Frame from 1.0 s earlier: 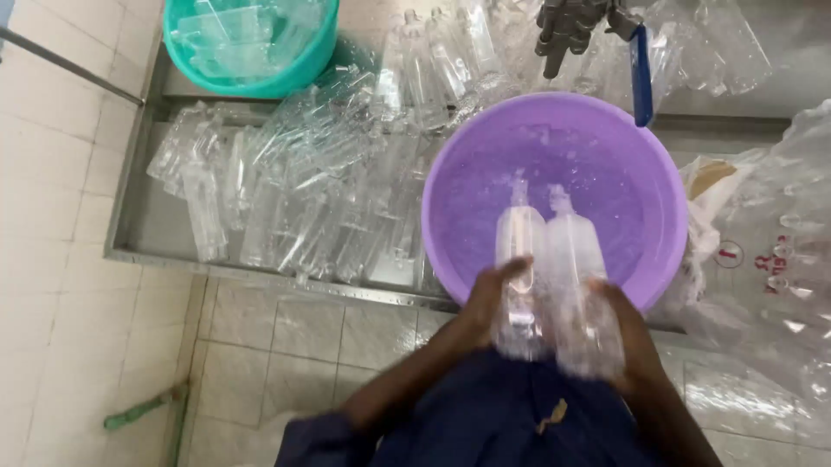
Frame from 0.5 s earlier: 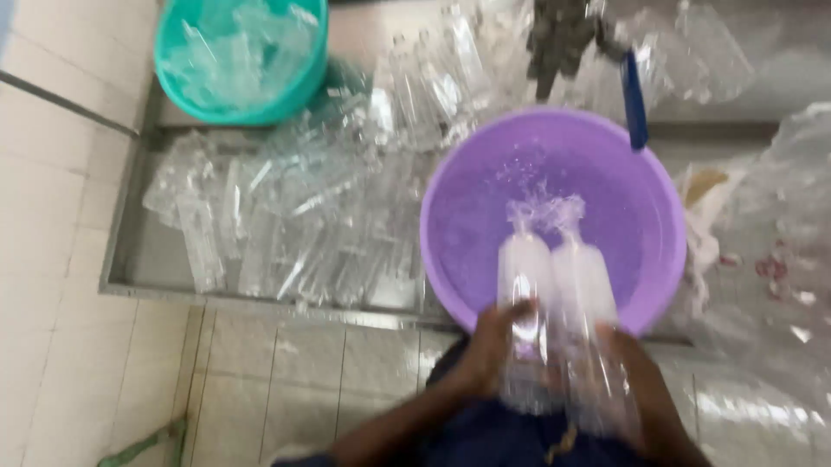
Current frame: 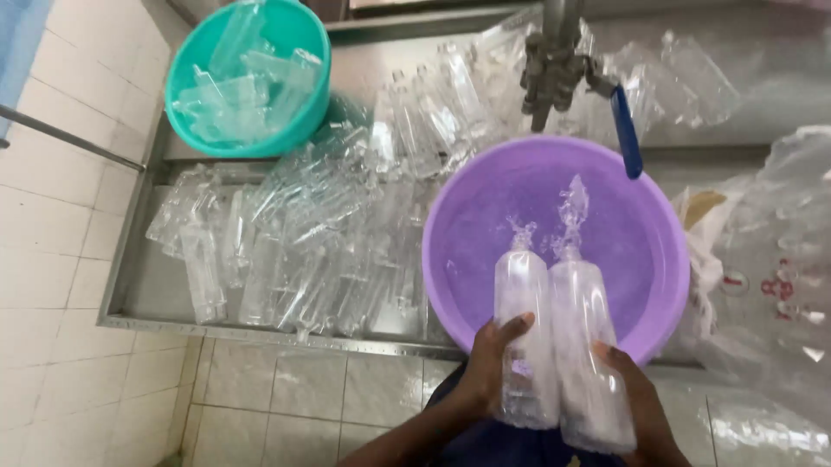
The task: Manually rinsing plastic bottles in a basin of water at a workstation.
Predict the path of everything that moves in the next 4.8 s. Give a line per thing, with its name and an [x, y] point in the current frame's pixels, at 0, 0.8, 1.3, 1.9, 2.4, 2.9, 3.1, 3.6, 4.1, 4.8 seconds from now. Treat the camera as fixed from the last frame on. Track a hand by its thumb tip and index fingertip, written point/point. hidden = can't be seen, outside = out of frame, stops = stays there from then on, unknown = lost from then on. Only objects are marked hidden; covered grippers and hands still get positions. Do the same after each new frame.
clear plastic bottle: [525, 337] [514, 297] [533, 293] [488, 262] [357, 165] outside outside outside stops
clear plastic bottle: [588, 353] [590, 310] [567, 314] [548, 286] [454, 183] [207, 43] [190, 64] [218, 100] stops
left hand: [520, 300]/[532, 298] [492, 276]/[522, 277] [493, 269]/[534, 275] [457, 253]/[519, 245] [413, 180]/[408, 173] [156, 5]/[156, 6] [199, 1]/[196, 36] [292, 82]/[298, 82] [392, 171]/[396, 162] [404, 213]/[409, 205]
right hand: [590, 329]/[570, 326] [608, 293]/[562, 295] [593, 301]/[576, 295] [601, 278]/[589, 271] [601, 319]/[610, 311] [680, 191]/[672, 196] [701, 246]/[690, 251] [605, 332]/[598, 320] [601, 333]/[594, 322] [602, 333]/[592, 326]

